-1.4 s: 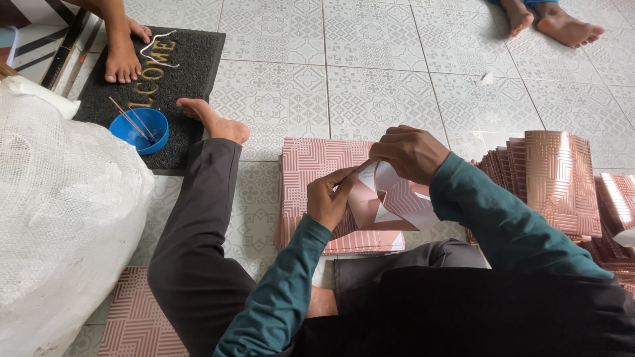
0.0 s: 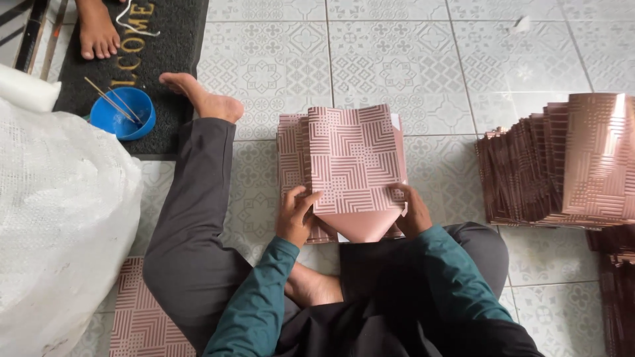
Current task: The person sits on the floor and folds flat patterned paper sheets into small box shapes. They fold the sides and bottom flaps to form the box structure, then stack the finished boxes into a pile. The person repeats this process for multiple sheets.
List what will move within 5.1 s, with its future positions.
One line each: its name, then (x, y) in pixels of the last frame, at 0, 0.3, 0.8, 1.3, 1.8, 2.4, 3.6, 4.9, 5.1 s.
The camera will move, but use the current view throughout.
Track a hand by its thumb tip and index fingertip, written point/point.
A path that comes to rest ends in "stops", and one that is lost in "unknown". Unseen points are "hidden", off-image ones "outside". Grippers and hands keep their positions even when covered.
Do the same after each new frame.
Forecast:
pink patterned paper sheet: (355, 171) (344, 174) stops
left hand: (313, 209)/(321, 194) (307, 212)/(312, 193) (309, 209)/(311, 201) (311, 210)/(312, 204) (314, 206)/(317, 203) (311, 202)/(318, 200) (315, 198)/(312, 197) (337, 214)/(322, 191) (337, 214)/(322, 190)
right hand: (391, 208)/(389, 185) (377, 203)/(375, 181) (382, 200)/(374, 185) (378, 197)/(369, 188) (377, 199)/(374, 194) (376, 198)/(369, 191) (374, 194)/(376, 182) (358, 214)/(359, 191) (358, 215)/(360, 191)

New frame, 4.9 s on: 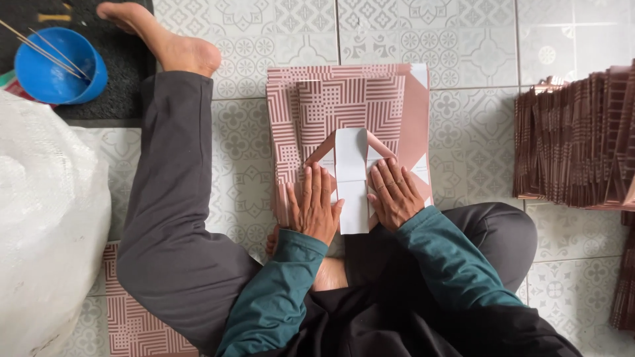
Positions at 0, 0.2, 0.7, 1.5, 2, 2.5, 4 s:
left hand: (344, 197)/(326, 169) (344, 196)/(326, 168) (343, 201)/(328, 174) (334, 180)/(332, 166) (321, 164)/(319, 143) (331, 190)/(334, 170) (339, 238)/(342, 183)
right hand: (368, 196)/(371, 169) (368, 195)/(372, 168) (363, 199)/(368, 169) (362, 184)/(353, 171) (379, 155)/(380, 131) (390, 179)/(376, 164) (381, 239)/(371, 190)

